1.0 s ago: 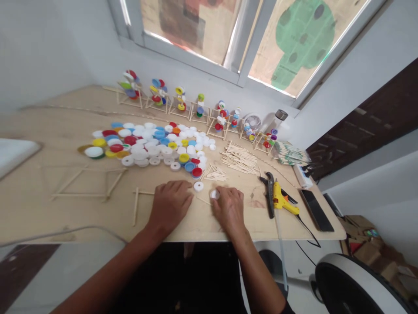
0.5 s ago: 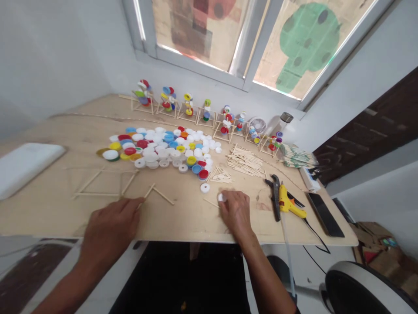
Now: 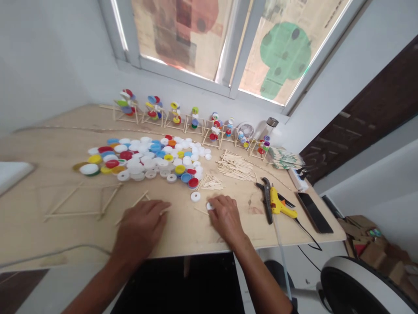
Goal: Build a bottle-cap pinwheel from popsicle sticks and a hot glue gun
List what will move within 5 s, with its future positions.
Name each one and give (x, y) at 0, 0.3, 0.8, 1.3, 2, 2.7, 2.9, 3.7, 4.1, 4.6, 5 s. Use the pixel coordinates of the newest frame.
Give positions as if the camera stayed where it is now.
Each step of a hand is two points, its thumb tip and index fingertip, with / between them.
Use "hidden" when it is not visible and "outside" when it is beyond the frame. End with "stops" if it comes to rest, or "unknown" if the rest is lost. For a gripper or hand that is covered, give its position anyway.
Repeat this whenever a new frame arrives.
white bottle cap with hole: (195, 196) (196, 195) (193, 202) stops
T-shaped glued wooden sticks: (145, 194) (145, 194) (145, 194) (145, 194) (145, 194) (145, 194) (145, 194) (145, 194) (145, 194) (145, 194) (154, 204)
red bottle cap: (193, 182) (193, 182) (193, 182) (193, 182) (194, 180) (175, 190) (180, 189) stops
left hand: (165, 211)/(171, 206) (195, 199)/(197, 195) (191, 206)/(194, 201) (190, 209)/(195, 202) (189, 185)/(191, 187) (172, 192)/(174, 191) (173, 194)/(177, 190) (167, 174)/(172, 171) (167, 175)/(169, 171) (158, 171)/(162, 169) (147, 182)/(155, 180)

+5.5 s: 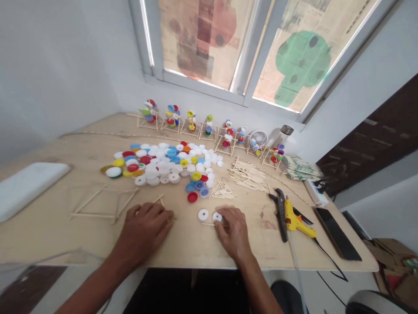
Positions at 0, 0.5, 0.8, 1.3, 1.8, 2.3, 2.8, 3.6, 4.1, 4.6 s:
white bottle cap with hole: (217, 217) (217, 217) (218, 217) (216, 217) (204, 214) (204, 207) stops
white bottle cap with hole: (203, 215) (203, 215) (204, 215) (203, 216) (195, 213) (195, 214) (196, 209) stops
dark blue bottle cap with hole: (204, 192) (204, 192) (204, 192) (204, 192) (204, 192) (204, 192) (204, 192) (209, 190) (217, 205) (217, 207)
left hand: (169, 219)/(173, 220) (178, 222)/(186, 217) (200, 220)/(207, 212) (201, 220)/(205, 212) (194, 216)/(198, 209) (199, 216)/(202, 209) (200, 208)/(205, 201) (200, 208)/(203, 203) (193, 186)/(195, 179) (193, 175)/(195, 170)
right hand: (218, 221)/(215, 215) (218, 222)/(215, 214) (217, 223)/(215, 214) (215, 223)/(212, 213) (203, 219)/(202, 210) (219, 218)/(217, 210) (226, 213)/(224, 205) (208, 196)/(206, 187) (220, 207)/(218, 199) (224, 204)/(221, 199)

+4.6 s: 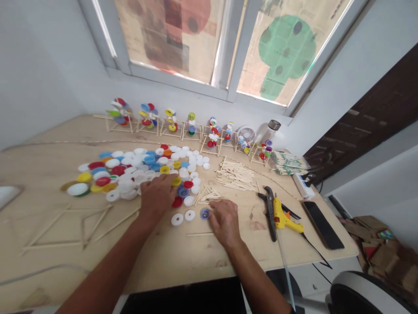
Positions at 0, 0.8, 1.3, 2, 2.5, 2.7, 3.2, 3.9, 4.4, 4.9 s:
yellow bottle cap: (176, 181) (175, 180) (177, 180) (176, 178) (173, 177) (172, 176) (171, 176) (164, 174) (173, 177) (175, 181)
left hand: (174, 184)/(177, 177) (174, 184)/(175, 176) (175, 184)/(178, 176) (171, 183)/(178, 174) (169, 180)/(175, 173) (168, 181)/(173, 172) (173, 181)/(174, 173) (165, 181)/(168, 171) (170, 182)/(176, 173) (174, 186)/(177, 179)
right hand: (211, 211)/(207, 206) (210, 211)/(207, 205) (211, 211)/(207, 206) (210, 211)/(206, 207) (211, 211)/(206, 207) (212, 210)/(208, 204) (178, 192)/(176, 180) (184, 191)/(182, 180) (189, 189)/(189, 179) (188, 187)/(189, 181)

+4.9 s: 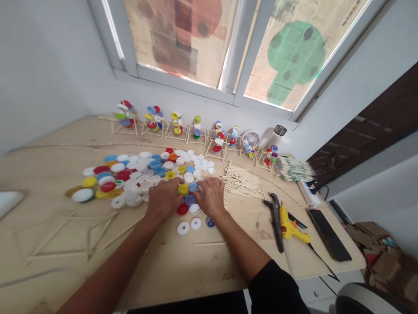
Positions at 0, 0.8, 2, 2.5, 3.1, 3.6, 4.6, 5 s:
white bottle cap with hole: (196, 223) (196, 223) (196, 223) (197, 224) (194, 223) (229, 223) (221, 230) (215, 226)
white bottle cap with hole: (183, 228) (183, 228) (183, 228) (184, 227) (178, 222) (176, 216) (172, 204) (172, 204)
red bottle cap: (182, 208) (182, 208) (183, 201) stops
dark blue bottle cap with hole: (210, 222) hidden hidden hidden hidden (211, 222) (185, 213) (186, 207)
left hand: (181, 193)/(183, 185) (169, 206)/(174, 208) (176, 205)/(180, 209) (181, 234)/(185, 226) (174, 225)/(177, 223) (204, 226)/(207, 222) (178, 220)/(181, 215) (181, 219)/(183, 212)
right hand: (195, 193)/(196, 187) (193, 207)/(193, 206) (193, 205)/(195, 208) (196, 228)/(199, 224) (193, 227)/(195, 223) (231, 229)/(230, 223) (223, 235)/(221, 229) (216, 232)/(214, 227)

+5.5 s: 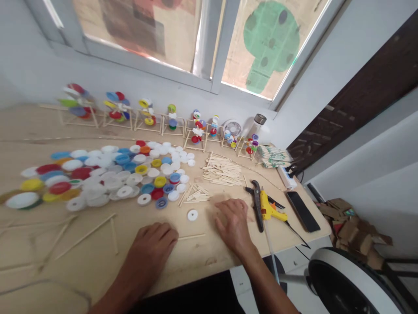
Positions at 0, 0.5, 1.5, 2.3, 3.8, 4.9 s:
yellow hot glue gun: (268, 208) (268, 208) (268, 210) (252, 225) (215, 227) (233, 222)
left hand: (170, 238)/(176, 244) (183, 224)/(185, 212) (191, 219)/(191, 216) (191, 219)/(191, 212) (190, 218)/(192, 213) (186, 205)/(189, 207)
right hand: (217, 216)/(213, 207) (277, 216)/(273, 207) (277, 219)/(272, 211) (246, 232)/(241, 227) (211, 236)/(211, 237) (230, 226)/(224, 236)

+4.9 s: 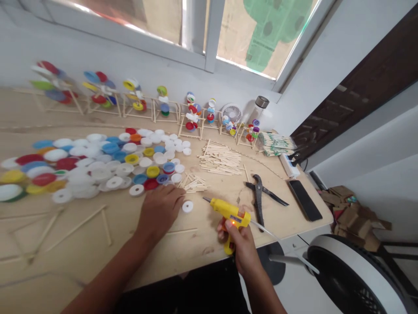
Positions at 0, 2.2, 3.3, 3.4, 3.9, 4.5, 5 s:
yellow hot glue gun: (230, 215) (217, 227) (221, 221) (230, 216) (278, 204) (268, 200) (268, 202)
short wooden stick: hidden (183, 216) (180, 215) (178, 214) (169, 206) (176, 218) (191, 219)
left hand: (181, 196)/(184, 197) (188, 213)/(186, 213) (186, 214)/(184, 212) (184, 214)/(182, 210) (175, 214)/(169, 206) (182, 223)/(177, 217) (194, 221)/(188, 219)
right hand: (226, 219)/(221, 228) (212, 235)/(216, 241) (215, 230)/(216, 232) (223, 223)/(221, 223) (277, 209)/(275, 199) (275, 208)/(269, 195) (271, 215)/(266, 203)

